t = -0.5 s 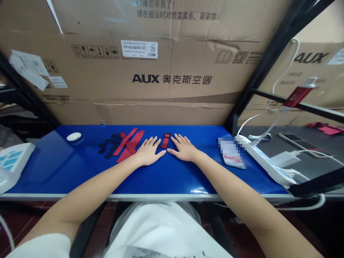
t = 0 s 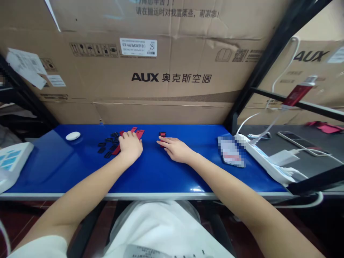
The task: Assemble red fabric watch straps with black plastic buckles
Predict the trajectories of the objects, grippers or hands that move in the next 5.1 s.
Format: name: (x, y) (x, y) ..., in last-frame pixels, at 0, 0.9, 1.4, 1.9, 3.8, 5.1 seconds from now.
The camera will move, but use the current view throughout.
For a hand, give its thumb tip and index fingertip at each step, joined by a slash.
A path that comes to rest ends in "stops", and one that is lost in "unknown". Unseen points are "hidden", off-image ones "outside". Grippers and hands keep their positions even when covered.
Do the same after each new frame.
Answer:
red fabric strap with black buckle: (162, 135) (189, 127) (191, 129) stops
red fabric strap: (138, 135) (137, 130) (165, 140) (171, 143) (183, 145) (170, 143)
black plastic buckle: hidden hidden hidden hidden (127, 134) (161, 143)
left hand: (142, 140)/(134, 135) (132, 138)/(132, 135) (154, 141)/(156, 139) (157, 142)/(158, 140) (138, 135)/(137, 133) (162, 142)/(162, 137)
right hand: (166, 149)/(158, 142) (185, 136)/(185, 130) (168, 140)/(167, 142) (183, 139)/(185, 140) (171, 143)/(171, 144) (164, 142)/(166, 144)

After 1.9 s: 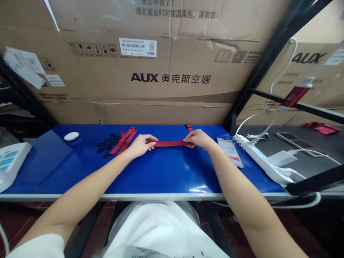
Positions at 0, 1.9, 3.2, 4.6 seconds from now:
red fabric strap: (170, 144) (182, 145) (169, 144) (164, 142)
black plastic buckle: hidden (126, 134) (160, 143) (161, 142)
left hand: (157, 143)/(158, 141) (137, 136)/(136, 134) (161, 143)/(161, 137) (161, 142)/(159, 139)
right hand: (182, 140)/(184, 140) (170, 143)/(170, 145) (164, 143)/(165, 144) (162, 139)/(163, 138)

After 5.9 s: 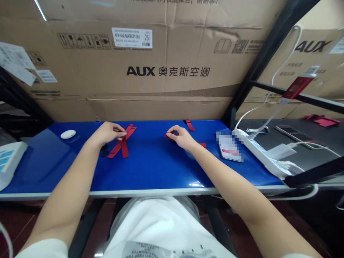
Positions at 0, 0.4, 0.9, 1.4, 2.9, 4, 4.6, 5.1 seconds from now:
red fabric strap: (185, 140) (185, 141) (185, 141) (186, 142) (181, 145) (167, 142) stops
black plastic buckle: (119, 133) (138, 135) (122, 128) hidden hidden hidden hidden hidden
left hand: (129, 137)/(126, 134) (144, 134)/(140, 132) (128, 132)/(127, 129) unknown
right hand: (167, 134)/(168, 135) (165, 135)/(167, 135) (165, 135)/(168, 135) (166, 134)/(169, 135) (162, 139)/(162, 140) (163, 138)/(165, 138) stops

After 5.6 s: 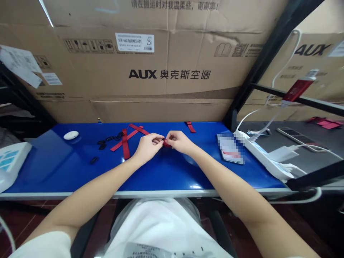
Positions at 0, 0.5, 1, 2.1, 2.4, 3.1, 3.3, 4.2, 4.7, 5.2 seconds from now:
left hand: (163, 142)/(165, 138) (164, 139)/(164, 136) (160, 139)/(161, 133) (162, 136)/(158, 135) (162, 136)/(160, 135) (163, 139)/(164, 136) (164, 141)/(165, 137) (164, 146)/(167, 138) (161, 140)/(159, 133) (161, 141)/(159, 139)
right hand: (166, 141)/(167, 142) (164, 140)/(168, 136) (171, 139)/(166, 133) (163, 138)/(165, 138) (163, 137)/(167, 136) (165, 140)/(165, 138) (165, 143)/(166, 141) (164, 142)/(165, 138) (162, 143)/(160, 134) (163, 148)/(160, 142)

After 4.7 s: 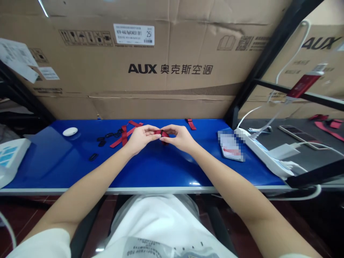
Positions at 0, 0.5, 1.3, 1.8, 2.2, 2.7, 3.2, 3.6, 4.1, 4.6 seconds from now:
red fabric strap: (163, 135) (165, 140) (166, 142) (162, 134) stops
black plastic buckle loop: (161, 133) (160, 140) (175, 137) (162, 129) stops
left hand: (161, 137)/(159, 130) (161, 138)/(159, 136) (162, 146)/(162, 143) (165, 143)/(165, 138) (155, 137)/(157, 130) (155, 140)/(151, 131) (164, 144)/(158, 132) unknown
right hand: (162, 140)/(160, 131) (163, 145)/(160, 139) (168, 146)/(165, 139) (168, 138)/(171, 130) unknown

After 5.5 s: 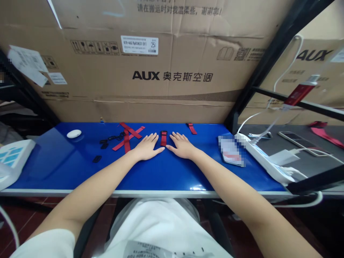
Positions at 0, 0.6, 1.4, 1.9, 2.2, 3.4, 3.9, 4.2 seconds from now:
red fabric strap: (163, 139) (187, 132) stops
red fabric strap: (131, 130) (129, 128) (144, 131) (164, 143) (161, 139) (172, 145) (177, 144) (178, 145)
black plastic buckle loop: (164, 133) (186, 129) stops
black plastic buckle: hidden hidden hidden hidden hidden (120, 132) (153, 135) (159, 138)
left hand: (164, 148)/(159, 136) (143, 140)/(135, 137) (149, 144)/(151, 142) (160, 147)/(161, 148) (144, 132)/(144, 133) (127, 134)/(121, 134) (157, 137)/(154, 134) (161, 138)/(161, 133)
right hand: (166, 145)/(170, 134) (184, 137)/(185, 138) (173, 142)/(171, 138) (169, 144)/(164, 143) (177, 137)/(175, 137) (160, 148)/(160, 145) (162, 141)/(162, 143) (163, 137)/(166, 140)

